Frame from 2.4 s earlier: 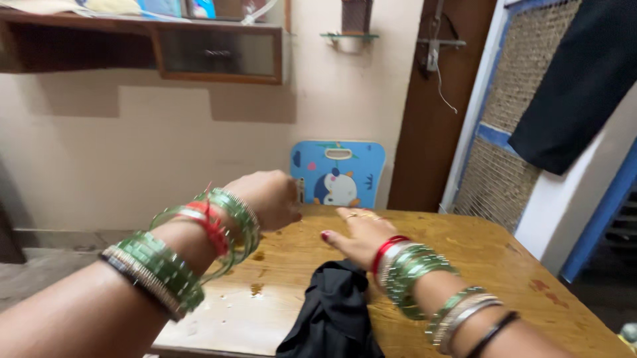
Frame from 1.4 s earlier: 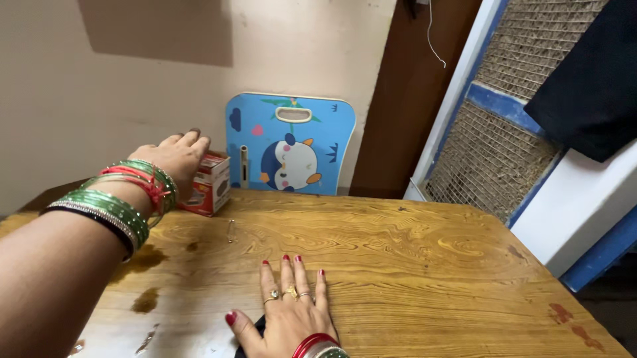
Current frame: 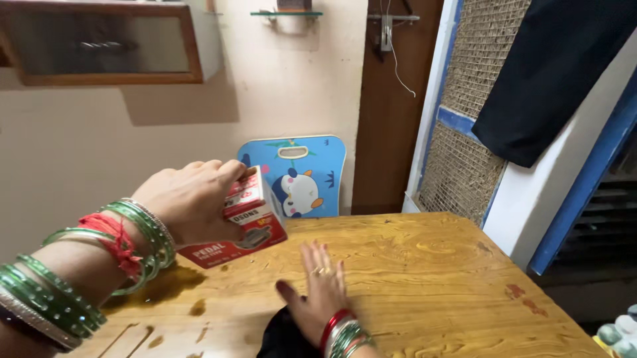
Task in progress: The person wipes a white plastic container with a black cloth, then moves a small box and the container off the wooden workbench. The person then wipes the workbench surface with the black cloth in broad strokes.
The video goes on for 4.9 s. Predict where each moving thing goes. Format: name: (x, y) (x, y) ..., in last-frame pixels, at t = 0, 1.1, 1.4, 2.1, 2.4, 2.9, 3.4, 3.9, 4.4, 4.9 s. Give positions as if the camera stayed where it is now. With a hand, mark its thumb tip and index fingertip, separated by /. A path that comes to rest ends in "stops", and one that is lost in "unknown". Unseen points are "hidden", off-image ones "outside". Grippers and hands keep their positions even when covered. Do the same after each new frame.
red and white cardboard pedal box: (239, 224) (331, 323) (318, 357) outside hidden hidden outside outside outside outside
left hand: (239, 239)/(238, 181) (302, 342)/(316, 228) outside/(292, 231) outside/(223, 277) outside/(146, 277) outside outside outside outside outside
right hand: (276, 285)/(307, 244) (340, 343)/(352, 214) outside/(351, 203) outside/(300, 230) outside/(229, 235) outside/(110, 322) outside outside outside outside

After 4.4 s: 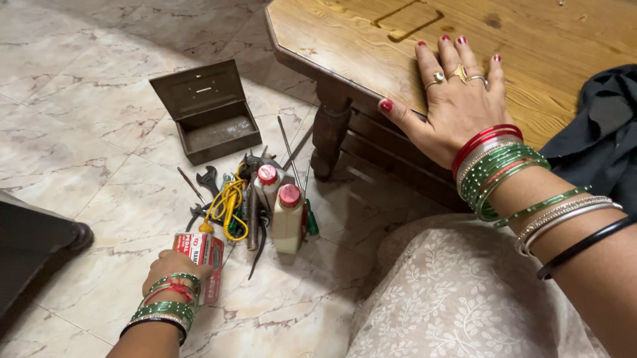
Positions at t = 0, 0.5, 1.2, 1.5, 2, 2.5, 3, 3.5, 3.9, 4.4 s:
red and white cardboard pedal box: (201, 264) (225, 270) (221, 285) hidden hidden hidden hidden hidden hidden hidden
black cloth: (602, 134) (602, 134) (602, 134) (602, 134) (635, 128) outside (520, 132) (494, 146) stops
left hand: (213, 269)/(167, 266) (231, 269)/(190, 271) outside outside outside outside (560, 36)/(552, 30) outside outside/(532, 4) outside
right hand: (388, 104)/(426, 43) (390, 102)/(429, 39) (497, 109)/outside (627, 192)/(631, 99) outside outside (575, 61)/(595, 33) (578, 62)/(603, 35) (582, 70)/(601, 47) (619, 43)/(632, 20)

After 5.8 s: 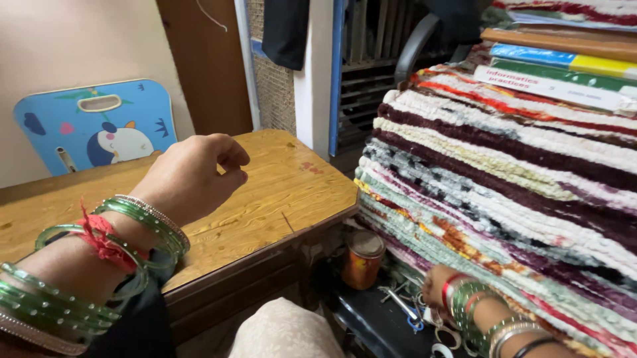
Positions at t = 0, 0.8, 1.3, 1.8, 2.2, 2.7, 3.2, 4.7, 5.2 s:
black cloth: (134, 323) (134, 323) (152, 270) (78, 282) outside outside outside outside (1, 297)
left hand: (243, 175)/(240, 161) (22, 238)/outside outside outside outside outside outside outside outside
right hand: (429, 296)/(427, 301) (196, 207)/(210, 172) (78, 276)/(84, 238) (12, 258)/(18, 222) outside outside outside (64, 247)/(100, 218) (71, 244)/(105, 214)

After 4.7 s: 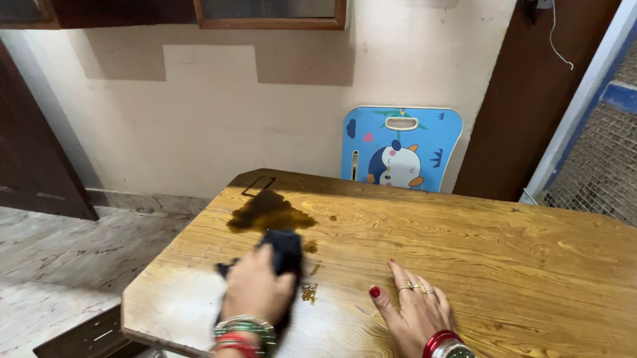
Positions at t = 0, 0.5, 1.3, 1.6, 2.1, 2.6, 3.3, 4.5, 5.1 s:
black cloth: (271, 268) (289, 272) (226, 214) (296, 212) (250, 210) (278, 188) (240, 181) (284, 200) (458, 271)
left hand: (285, 277)/(264, 255) (302, 288)/(287, 253) (240, 215)/(211, 208) (308, 221)/(291, 211) (256, 221)/(238, 203) (285, 196)/(269, 192) (244, 186)/(225, 181) (292, 212)/(275, 201) (463, 288)/(451, 250)
right hand: (376, 288)/(398, 261) (381, 288)/(404, 259) (356, 232)/(386, 214) (361, 226)/(392, 208) (362, 234)/(394, 212) (368, 234)/(395, 212) (371, 242)/(396, 219) (371, 224)/(400, 209) (490, 256)/(509, 236)

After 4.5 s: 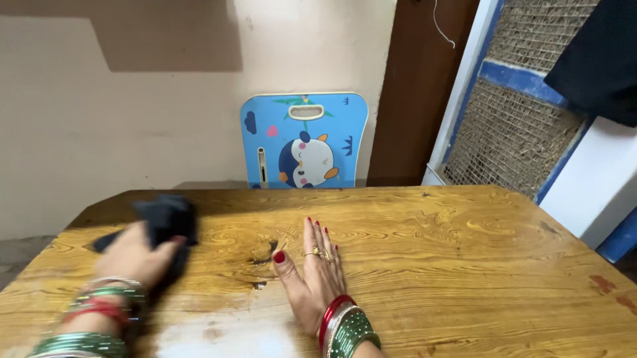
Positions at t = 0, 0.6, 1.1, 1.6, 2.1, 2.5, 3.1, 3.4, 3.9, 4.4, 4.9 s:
black cloth: (161, 229) (389, 284) (209, 298) (348, 293) (303, 269) (361, 274) (320, 270) (323, 259) (145, 272) (279, 204) (454, 226)
left hand: (176, 242)/(151, 231) (398, 303)/(380, 259) (225, 318)/(183, 278) (314, 292)/(317, 262) (293, 249)/(247, 220) (341, 260)/(333, 221) (333, 262)/(304, 242) (347, 284)/(323, 243) (169, 290)/(125, 280) (299, 208)/(275, 195) (475, 245)/(459, 217)
right hand: (279, 250)/(316, 217) (423, 263)/(435, 229) (469, 315)/(479, 275) (488, 312)/(492, 267) (488, 310)/(493, 268) (489, 311)/(496, 270) (490, 307)/(494, 269) (490, 305)/(494, 268) (504, 277)/(510, 250) (514, 277)/(531, 247) (529, 278)/(544, 247)

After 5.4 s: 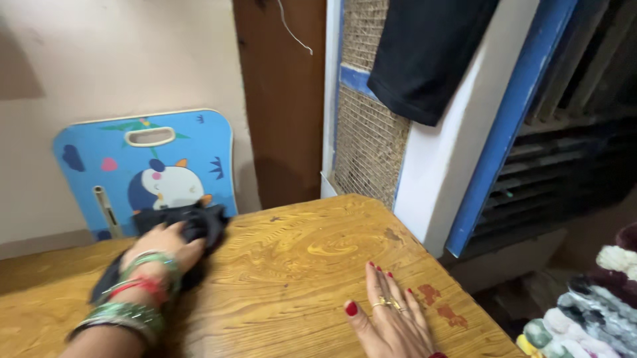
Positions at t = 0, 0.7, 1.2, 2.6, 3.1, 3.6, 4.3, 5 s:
black cloth: (174, 239) (382, 237) (281, 222) (256, 307) (273, 321) outside outside outside
left hand: (200, 242)/(181, 223) (394, 259)/(394, 231) (299, 234)/(283, 210) (272, 326)/(251, 285) (241, 309)/(249, 272) outside outside/(498, 352) outside
right hand: (352, 306)/(374, 263) (389, 294)/(406, 254) (383, 286)/(406, 250) (441, 318)/(460, 285) (454, 317)/(467, 282) (467, 315)/(472, 282) outside/(583, 270) outside

